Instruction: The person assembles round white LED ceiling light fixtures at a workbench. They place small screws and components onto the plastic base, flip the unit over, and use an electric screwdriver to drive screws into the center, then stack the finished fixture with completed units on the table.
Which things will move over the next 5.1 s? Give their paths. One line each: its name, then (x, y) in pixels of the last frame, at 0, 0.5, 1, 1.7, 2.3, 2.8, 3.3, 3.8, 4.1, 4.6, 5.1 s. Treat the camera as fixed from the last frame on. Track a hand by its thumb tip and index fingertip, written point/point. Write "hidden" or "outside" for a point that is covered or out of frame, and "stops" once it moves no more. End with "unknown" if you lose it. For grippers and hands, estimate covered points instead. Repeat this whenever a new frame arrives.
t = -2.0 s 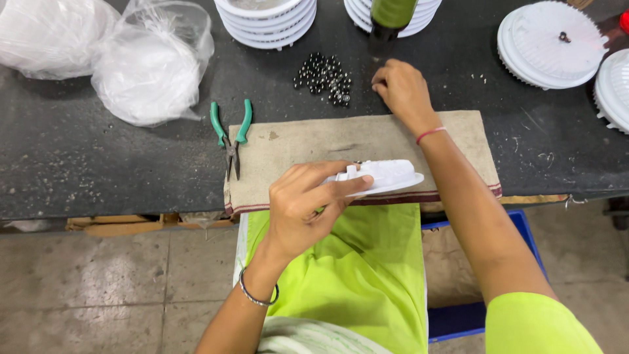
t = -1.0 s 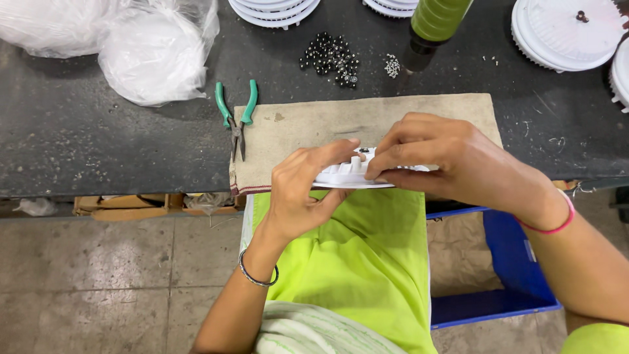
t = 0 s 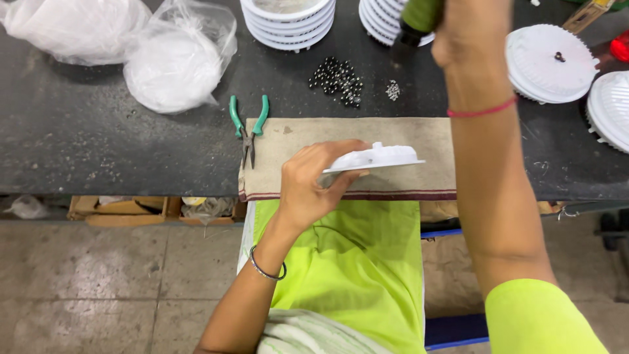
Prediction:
round white LED fixture with diffuser: (368, 159) (372, 160) (371, 162) (386, 165) (328, 136) (360, 172) (363, 196) (361, 195) (365, 185) (367, 186) (370, 185)
green electric screwdriver: (423, 14) (508, 105) (510, 101) (541, 95) (441, 10) (441, 10) (441, 10) (478, 77) (440, 66) (391, 28) (391, 28)
left hand: (363, 170)/(361, 146) (364, 173)/(369, 150) (365, 173)/(371, 151) (374, 177)/(373, 131) (277, 148)/(275, 130) (348, 192)/(351, 156) (332, 211)/(357, 194) (331, 211)/(353, 193) (341, 199)/(355, 180) (337, 200)/(358, 180) (340, 200)/(363, 177)
right hand: outside (523, 65)/(499, 105) (529, 62)/(509, 112) (482, 92)/(493, 119) (391, 157)/(390, 124) (381, 189)/(375, 156) (406, 210)/(413, 161) (416, 118)/(452, 62) (441, 77)/(443, 54) (389, 80)/(392, 78) (407, 78)/(407, 74)

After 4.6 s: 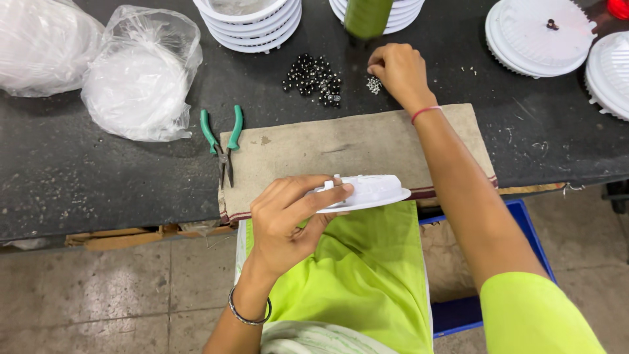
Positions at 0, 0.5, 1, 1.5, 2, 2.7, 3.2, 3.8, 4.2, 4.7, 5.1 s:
round white LED fixture with diffuser: (354, 195) (355, 194) (359, 202) (358, 199) (353, 187) (353, 185) (354, 185) (356, 168) (355, 183) (374, 166) (490, 141)
green electric screwdriver: (369, 12) (369, 12) (369, 12) (369, 12) (435, 33) (513, 114) (503, 119) (521, 72) (459, 30) outside outside
small silver screw: hidden (381, 71) (360, 205) (361, 200) (358, 184) (359, 182) (359, 182) hidden hidden hidden hidden
left hand: (324, 212)/(343, 190) (327, 212)/(347, 187) (339, 213)/(341, 180) (342, 209)/(339, 175) (337, 198)/(345, 173) (343, 198)/(349, 178) (340, 198)/(348, 175) (360, 179)/(337, 126) (349, 191)/(344, 160) (343, 177)/(326, 149) (356, 181)/(329, 135)
right hand: (372, 68)/(375, 66) (387, 69)/(386, 65) (382, 211)/(364, 198) (391, 196)/(372, 185) outside/(431, 4) (499, 87)/(482, 107) (507, 81)/(485, 106) (429, 68)/(446, 87) outside (404, 186)/(405, 152) (510, 163)/(498, 156)

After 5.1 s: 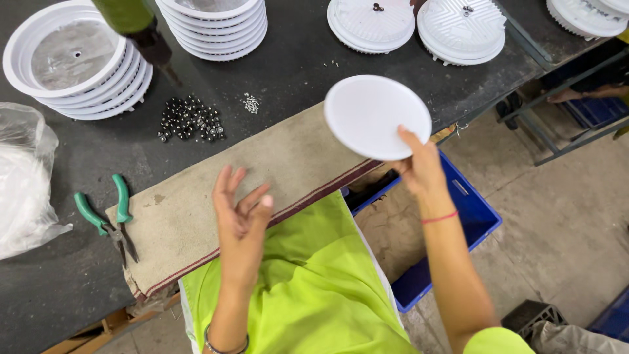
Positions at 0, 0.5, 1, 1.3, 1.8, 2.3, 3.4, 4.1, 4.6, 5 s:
round white LED fixture with diffuser: (377, 117) (395, 77) (393, 59) (402, 64) (395, 68) stops
green electric screwdriver: (123, 10) (123, 10) (123, 10) (123, 10) (123, 10) (123, 10) (123, 10) (212, 45) (267, 66) (309, 76)
round white ribbed fixture base: (210, 2) (210, 2) (210, 2) (210, 2) (210, 2) outside (305, 161) (251, 190) (246, 181) (244, 180)
left hand: (269, 201)/(228, 167) (234, 224)/(204, 195) (218, 230)/(190, 204) (202, 221)/(180, 199) (222, 188)/(186, 168) (231, 184)/(198, 164) (219, 182)/(184, 161) (289, 227)/(227, 179) (299, 217)/(228, 173) (306, 217)/(227, 171)
right hand: (401, 129)/(392, 125) (411, 86)/(406, 84) (410, 62)/(407, 59) (427, 62)/(429, 63) (313, 47)/(313, 32) (221, 10)/outside (359, 131)/(347, 132) unknown

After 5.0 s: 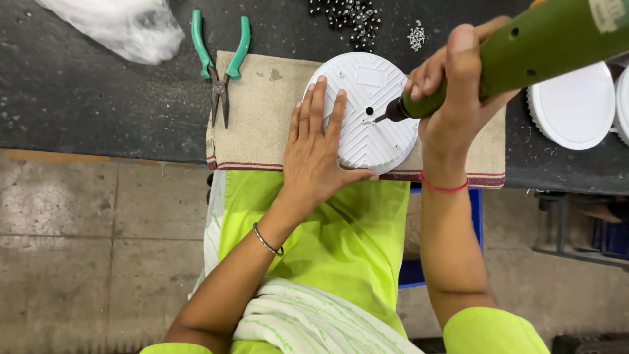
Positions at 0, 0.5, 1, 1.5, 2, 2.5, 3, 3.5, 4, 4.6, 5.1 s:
green electric screwdriver: (526, 54) (514, 62) (518, 42) (506, 45) (474, 26) outside (605, 11) (597, 66) (599, 67) (587, 85) (579, 80)
left hand: (373, 182)/(339, 90) (373, 184)/(333, 93) (375, 178)/(334, 86) (377, 181)/(334, 88) (384, 187)/(342, 96) (380, 174)/(338, 84) (326, 30)/(328, 26) (321, 18)/(323, 12) (323, 17)/(322, 13) (353, 117)/(358, 112) (344, 126)/(360, 114)
right hand: (464, 33)/(464, 53) (458, 51)/(472, 46) (472, 11)/(459, 41) (454, 27)/(457, 32) (422, 47)/(477, 17) (458, 0)/(454, 21) outside (547, 39)/(548, 57) (532, 44)/(532, 61) (529, 58)/(530, 77) (518, 56)/(520, 71)

